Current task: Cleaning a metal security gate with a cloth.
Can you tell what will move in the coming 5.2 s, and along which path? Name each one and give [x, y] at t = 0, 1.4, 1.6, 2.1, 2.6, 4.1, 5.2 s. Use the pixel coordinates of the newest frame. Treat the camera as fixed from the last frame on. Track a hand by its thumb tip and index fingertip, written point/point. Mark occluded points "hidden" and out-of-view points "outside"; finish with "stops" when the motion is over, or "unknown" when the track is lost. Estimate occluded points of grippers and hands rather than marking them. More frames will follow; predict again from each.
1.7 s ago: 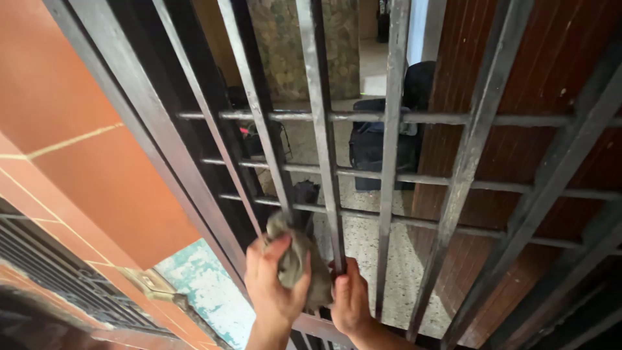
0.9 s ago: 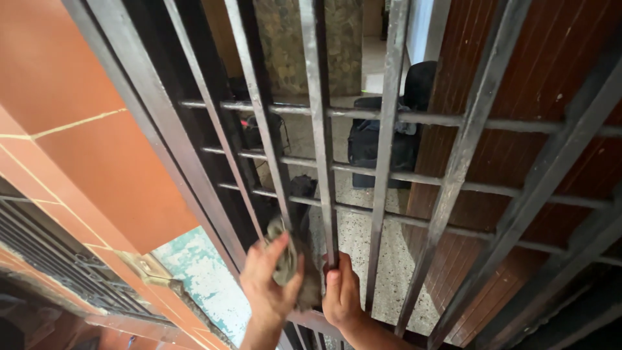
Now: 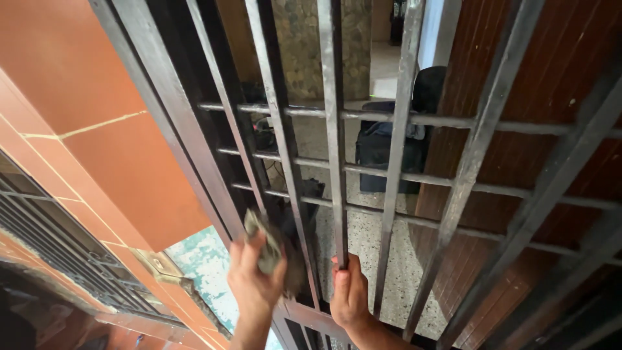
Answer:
olive-gray cleaning cloth: [271, 251] [271, 243] [271, 227] [289, 289] [263, 211] [291, 177] [301, 228]
left hand: [280, 255]/[261, 231] [274, 226]/[251, 215] [275, 214]/[247, 201] [293, 275]/[276, 267] [261, 191]/[236, 174] [316, 213]/[297, 153] [321, 227]/[296, 178]
right hand: [343, 271]/[335, 260] [344, 272]/[337, 263] [345, 273]/[336, 263] [345, 270]/[337, 262] [346, 276]/[337, 263] [341, 265]/[334, 257] [340, 230]/[325, 222]

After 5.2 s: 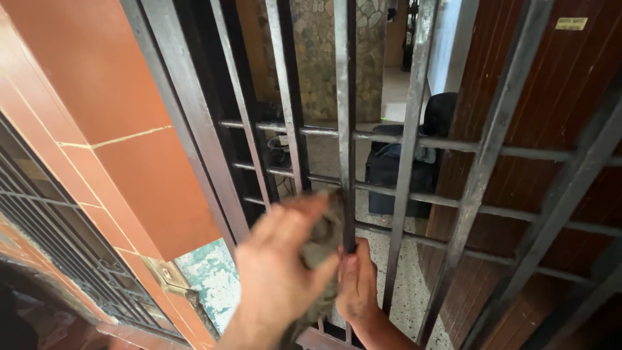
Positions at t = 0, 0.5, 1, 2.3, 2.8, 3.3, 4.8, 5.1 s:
olive-gray cleaning cloth: [323, 248] [357, 212] [350, 94] [329, 135] outside outside outside [388, 132]
left hand: [341, 248]/[321, 199] [367, 202]/[349, 169] [367, 40]/[322, 25] [338, 129]/[321, 62] outside outside outside [397, 108]/[399, 47]
right hand: [355, 255]/[340, 247] [339, 261]/[340, 232] [318, 259]/[336, 250] unknown

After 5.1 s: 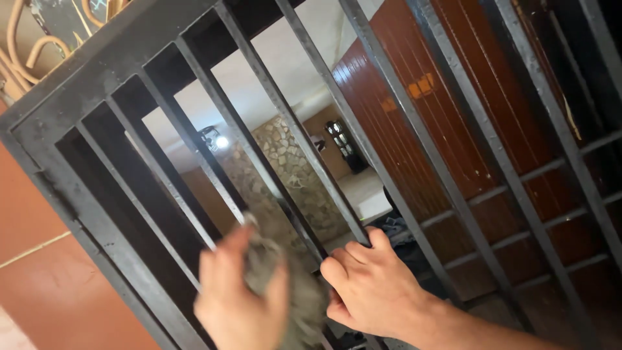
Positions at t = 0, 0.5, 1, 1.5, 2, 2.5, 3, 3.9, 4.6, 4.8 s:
olive-gray cleaning cloth: [282, 277] [255, 167] [294, 248] [327, 292] [340, 320] outside outside outside outside outside
left hand: [280, 253]/[249, 222] [235, 117]/[208, 92] [294, 225]/[274, 198] [332, 282]/[311, 258] [352, 319]/[324, 292] outside/[371, 335] outside outside outside outside
right hand: [339, 298]/[337, 272] [342, 302]/[353, 290] [343, 319]/[350, 291] [359, 295]/[353, 280] [360, 294]/[356, 287] [329, 288]/[313, 269] [324, 279]/[312, 267] [319, 279]/[312, 266] [328, 272]/[319, 263] [325, 274]/[319, 262]

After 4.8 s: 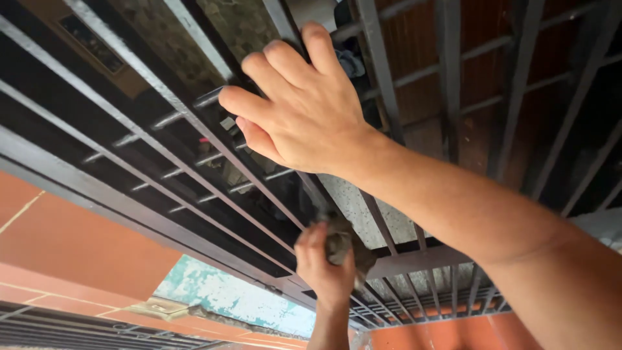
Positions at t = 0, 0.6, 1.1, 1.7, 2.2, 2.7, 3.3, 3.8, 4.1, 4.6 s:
olive-gray cleaning cloth: [343, 247] [286, 128] [326, 192] [300, 156] [308, 166] [305, 181] [335, 196] [332, 169] [348, 188] [269, 56]
left hand: [341, 241]/[321, 223] [297, 120]/[244, 55] [339, 193]/[315, 158] [324, 166]/[288, 112] [335, 180]/[300, 134] [321, 173]/[281, 135] [339, 179]/[302, 146] [335, 165]/[302, 131] [352, 172]/[336, 152] [233, 7]/outside
right hand: [257, 117]/[247, 98] [325, 79]/[306, 43] [331, 92]/[310, 37] [336, 94]/[313, 34] [332, 100]/[311, 36] [333, 103]/[310, 41] [331, 98]/[305, 39] [336, 88]/[307, 60] [330, 81]/[307, 57] [343, 80]/[299, 9]

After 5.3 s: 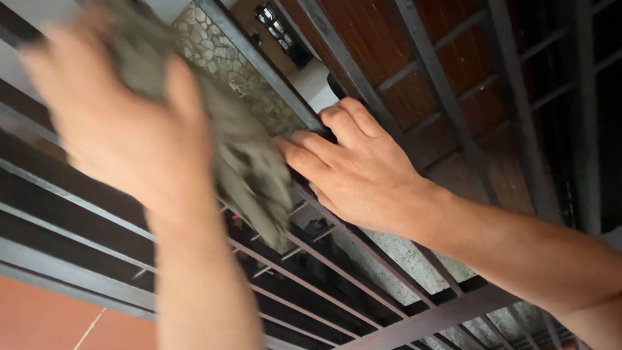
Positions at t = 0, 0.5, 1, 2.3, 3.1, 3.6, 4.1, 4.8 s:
olive-gray cleaning cloth: [214, 122] [190, 105] [92, 11] outside [220, 32] [286, 118] [394, 188] [437, 240]
left hand: [161, 86]/[114, 47] [152, 80]/[109, 31] outside outside outside [275, 51]/[230, 16] [413, 189]/[395, 171] [443, 227]/[429, 214]
right hand: [314, 175]/[279, 137] [304, 206]/[297, 155] [319, 204]/[308, 154] [333, 211]/[314, 157] [335, 209]/[313, 154] [366, 94]/[365, 84] [376, 116]/[364, 103] [381, 118]/[360, 102]

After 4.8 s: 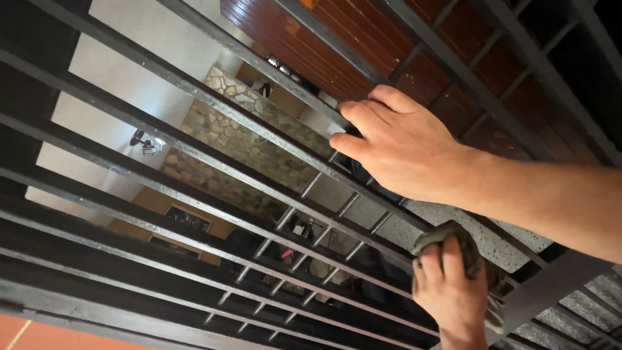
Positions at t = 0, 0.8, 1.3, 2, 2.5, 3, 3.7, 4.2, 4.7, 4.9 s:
olive-gray cleaning cloth: [462, 258] [463, 265] [503, 289] [352, 326] [312, 327] outside [271, 348] [255, 330] [286, 323] [273, 330]
left hand: [467, 243]/[445, 231] [462, 262]/[445, 240] [488, 271]/[466, 247] [359, 327]/[328, 314] [325, 331]/[296, 302] [309, 322]/[301, 320] [266, 319]/[260, 314] [265, 321]/[247, 297] [284, 308]/[259, 287] [246, 295]/[224, 282]
right hand: [365, 149]/[342, 139] [350, 160]/[338, 136] [324, 234]/[309, 207] [291, 265]/[272, 250] [306, 273]/[265, 250] [304, 274]/[262, 256] [298, 280]/[257, 261] stops

